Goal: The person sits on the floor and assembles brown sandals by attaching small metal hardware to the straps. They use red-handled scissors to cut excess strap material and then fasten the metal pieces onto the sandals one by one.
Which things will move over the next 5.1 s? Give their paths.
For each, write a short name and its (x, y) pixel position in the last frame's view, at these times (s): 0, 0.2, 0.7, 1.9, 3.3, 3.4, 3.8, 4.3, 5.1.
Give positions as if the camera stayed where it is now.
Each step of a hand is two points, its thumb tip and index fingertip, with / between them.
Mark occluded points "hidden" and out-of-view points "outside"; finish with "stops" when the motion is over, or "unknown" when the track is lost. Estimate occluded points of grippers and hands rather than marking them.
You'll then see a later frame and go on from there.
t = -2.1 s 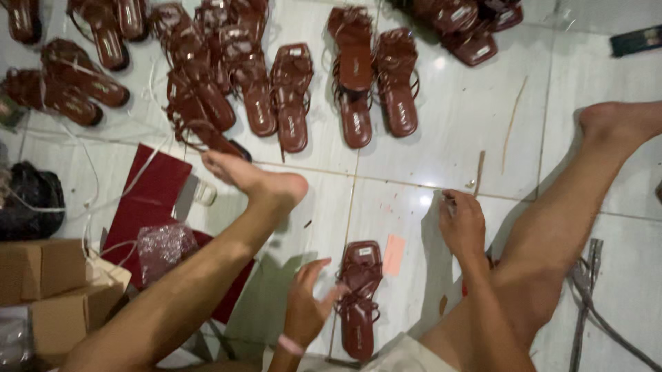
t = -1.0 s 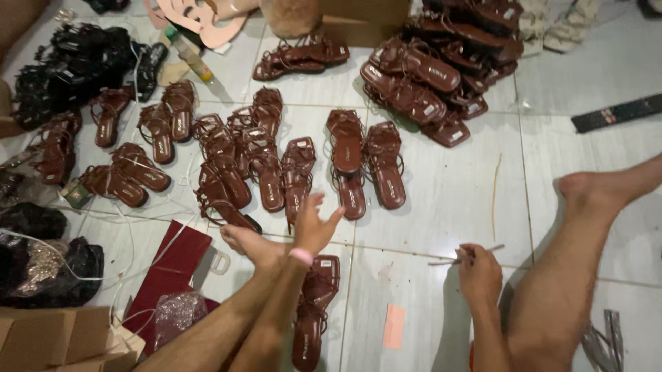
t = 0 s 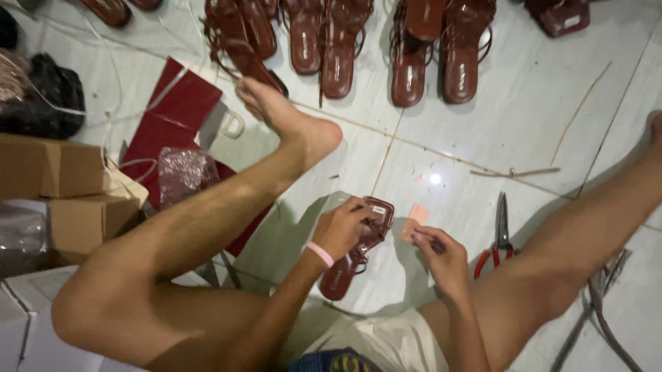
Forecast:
brown strappy sandal: (356, 248) (375, 249) (378, 247) (362, 251) (372, 242) (372, 243) (370, 241) (372, 241) (370, 249)
red-handled scissors: (501, 243) (501, 243) (502, 218) (448, 223) (405, 278) (403, 278) (401, 277) (410, 274) (449, 221)
left hand: (363, 227)/(372, 216) (376, 230)/(378, 219) (388, 224)/(387, 216) (377, 223)/(379, 222) (372, 235)/(376, 213) (373, 235)/(376, 213) (373, 235)/(376, 212) (374, 234)/(377, 211) (376, 231)/(376, 217)
right hand: (417, 239)/(417, 231) (409, 233)/(412, 226) (490, 239)/(499, 224) (450, 238)/(459, 230) (405, 286)/(401, 296) (404, 282)/(399, 296) (401, 290)/(399, 295) (404, 283)/(403, 288) (445, 239)/(455, 235)

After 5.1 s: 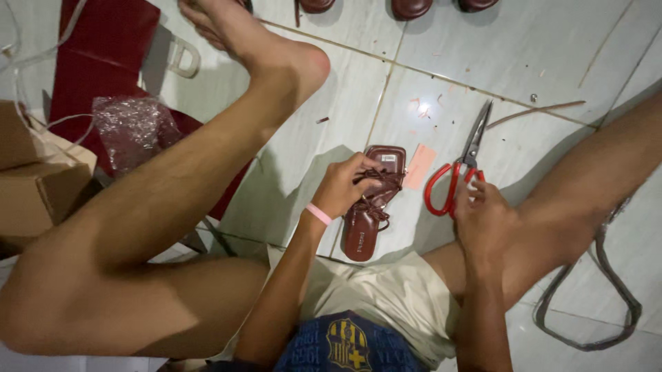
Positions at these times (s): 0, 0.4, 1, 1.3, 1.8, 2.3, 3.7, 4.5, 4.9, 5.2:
brown strappy sandal: (371, 204) (377, 211) (375, 215) (375, 216) (368, 216) (362, 212) (378, 203) (369, 191) (367, 192) (364, 193)
red-handled scissors: (465, 165) (465, 151) stops
left hand: (377, 181)/(376, 165) (387, 191)/(393, 166) (394, 195)/(398, 184) (390, 199)/(399, 190) (380, 198)/(384, 167) (371, 187)/(372, 176) (377, 174)/(386, 149) (361, 139)/(363, 134) (343, 129)/(346, 123) (355, 139)/(355, 130)
right hand: (456, 185)/(468, 179) (408, 191)/(403, 180) (409, 188)/(406, 183) (407, 190)/(405, 189) (426, 185)/(427, 174) (402, 180)/(413, 173) (410, 166)/(410, 165) (456, 54)/(469, 39) (450, 36)/(458, 32) (422, 104)/(422, 102)

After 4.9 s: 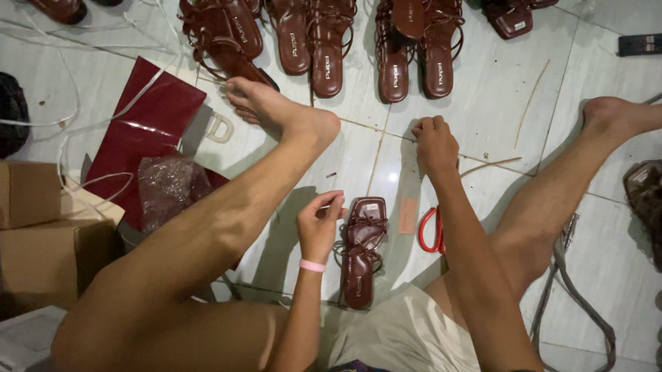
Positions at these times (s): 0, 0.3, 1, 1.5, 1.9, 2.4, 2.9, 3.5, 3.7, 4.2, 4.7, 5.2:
left hand: (340, 199)/(341, 194) (350, 207)/(349, 200) (357, 221)/(357, 214) (356, 221)/(356, 214) (351, 221)/(353, 215) (350, 222)/(352, 217) (347, 221)/(351, 214) (345, 223)/(346, 216) (344, 224)/(346, 217) (347, 221)/(347, 213) (344, 225)/(344, 214) (345, 228)/(348, 221)
right hand: (414, 131)/(419, 129) (398, 179)/(398, 178) (368, 219)/(376, 202) (363, 220)/(369, 204) (358, 227)/(362, 220) (357, 226)/(358, 224) (355, 225)/(358, 224) (353, 226)/(358, 223) (353, 227)/(358, 224) (354, 224)/(360, 221) (354, 227)/(358, 224) (355, 231)/(359, 227)

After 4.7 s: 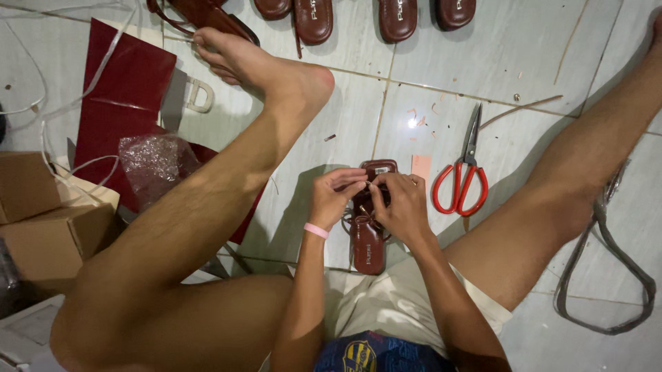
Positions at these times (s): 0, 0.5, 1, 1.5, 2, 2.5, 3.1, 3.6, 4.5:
left hand: (363, 185)/(362, 173) (363, 189)/(367, 181) (362, 189)/(362, 184) (361, 188)/(361, 184) (359, 191)/(360, 187) stops

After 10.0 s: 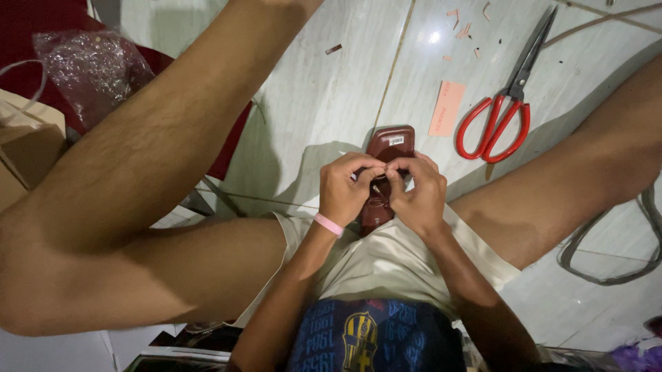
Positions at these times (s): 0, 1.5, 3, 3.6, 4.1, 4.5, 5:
brown strappy sandal: (383, 186) (385, 192) (384, 191) (387, 191) (388, 206) (396, 200) (401, 195)
left hand: (377, 168)/(380, 164) (381, 166)/(379, 159) (378, 167)/(377, 163) (380, 168)/(380, 164) (385, 171)/(385, 156) (397, 184)/(405, 179) (403, 186)/(410, 173)
right hand: (391, 169)/(393, 167) (388, 173)/(392, 166) (388, 173)/(392, 167) (390, 173)/(395, 167) (429, 188)/(432, 167) (417, 181)/(412, 170) (418, 174)/(420, 169)

